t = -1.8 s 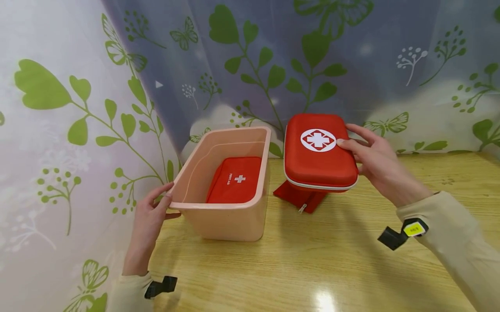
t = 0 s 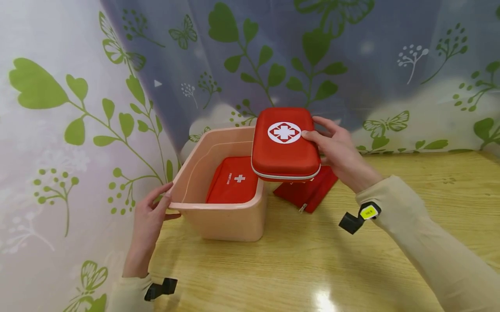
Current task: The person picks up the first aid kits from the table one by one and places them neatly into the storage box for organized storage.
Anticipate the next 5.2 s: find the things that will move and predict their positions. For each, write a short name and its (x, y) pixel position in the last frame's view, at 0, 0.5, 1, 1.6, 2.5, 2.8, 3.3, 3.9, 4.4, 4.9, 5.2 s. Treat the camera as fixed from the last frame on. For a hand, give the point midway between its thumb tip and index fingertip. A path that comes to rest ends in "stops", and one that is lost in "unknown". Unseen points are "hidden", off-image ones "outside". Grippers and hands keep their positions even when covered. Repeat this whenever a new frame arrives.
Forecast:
red hard-shell first aid case: (285, 143) (277, 144) (271, 145) (259, 144) (243, 152) (235, 158) (227, 174) (236, 175) stops
right hand: (305, 125) (297, 126) (291, 126) (278, 125) (256, 130) (245, 133) (237, 142) (238, 157) (253, 153) (275, 151) (287, 150)

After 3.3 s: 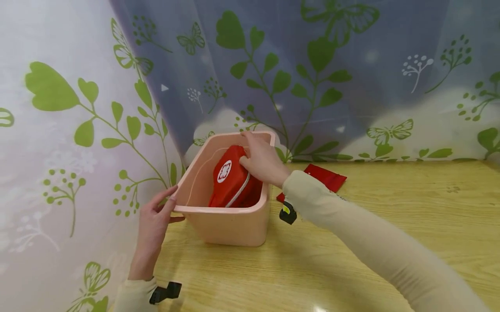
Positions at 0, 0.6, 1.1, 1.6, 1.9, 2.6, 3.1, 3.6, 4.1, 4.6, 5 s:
flat red first aid zipper pouch: (322, 179) (322, 179) (322, 179) (322, 179) (322, 179) (322, 179) (322, 179) (310, 190) (309, 190) (317, 193) (324, 193)
right hand: (242, 146) (243, 161) (258, 157) (280, 155) (291, 155) (308, 161) (311, 171) (305, 181) (301, 190) (309, 193) (319, 188)

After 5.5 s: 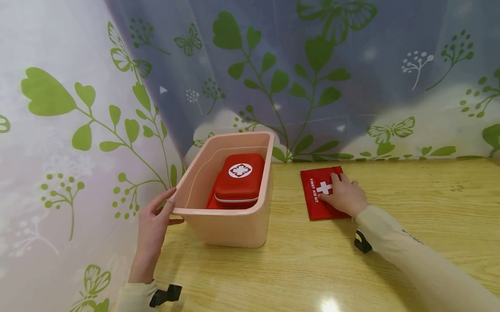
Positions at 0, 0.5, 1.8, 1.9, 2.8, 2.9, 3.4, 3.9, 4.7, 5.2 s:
flat red first aid zipper pouch: (325, 193) (329, 194) (331, 192) (331, 192) (330, 183) (330, 182) (329, 178) (326, 172) (325, 158) (323, 151)
right hand: (323, 184) (329, 182) (341, 179) (340, 178) (342, 169) (342, 168) (342, 163) (341, 157) (341, 144) (340, 138)

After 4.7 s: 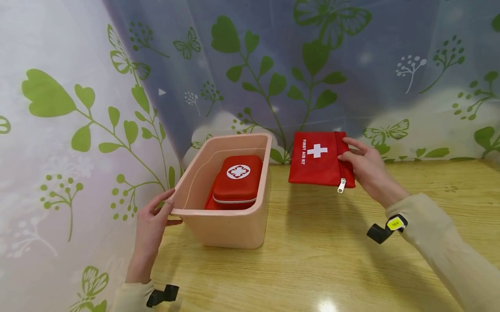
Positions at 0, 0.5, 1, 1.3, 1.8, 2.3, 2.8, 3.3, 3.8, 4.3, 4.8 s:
flat red first aid zipper pouch: (321, 159) (320, 152) (316, 148) (309, 148) (296, 149) (285, 150) (275, 150) (265, 151) (256, 151) (245, 154) (233, 158)
right hand: (337, 146) (337, 139) (335, 134) (327, 134) (316, 136) (306, 139) (296, 139) (287, 140) (277, 140) (265, 141) (252, 143)

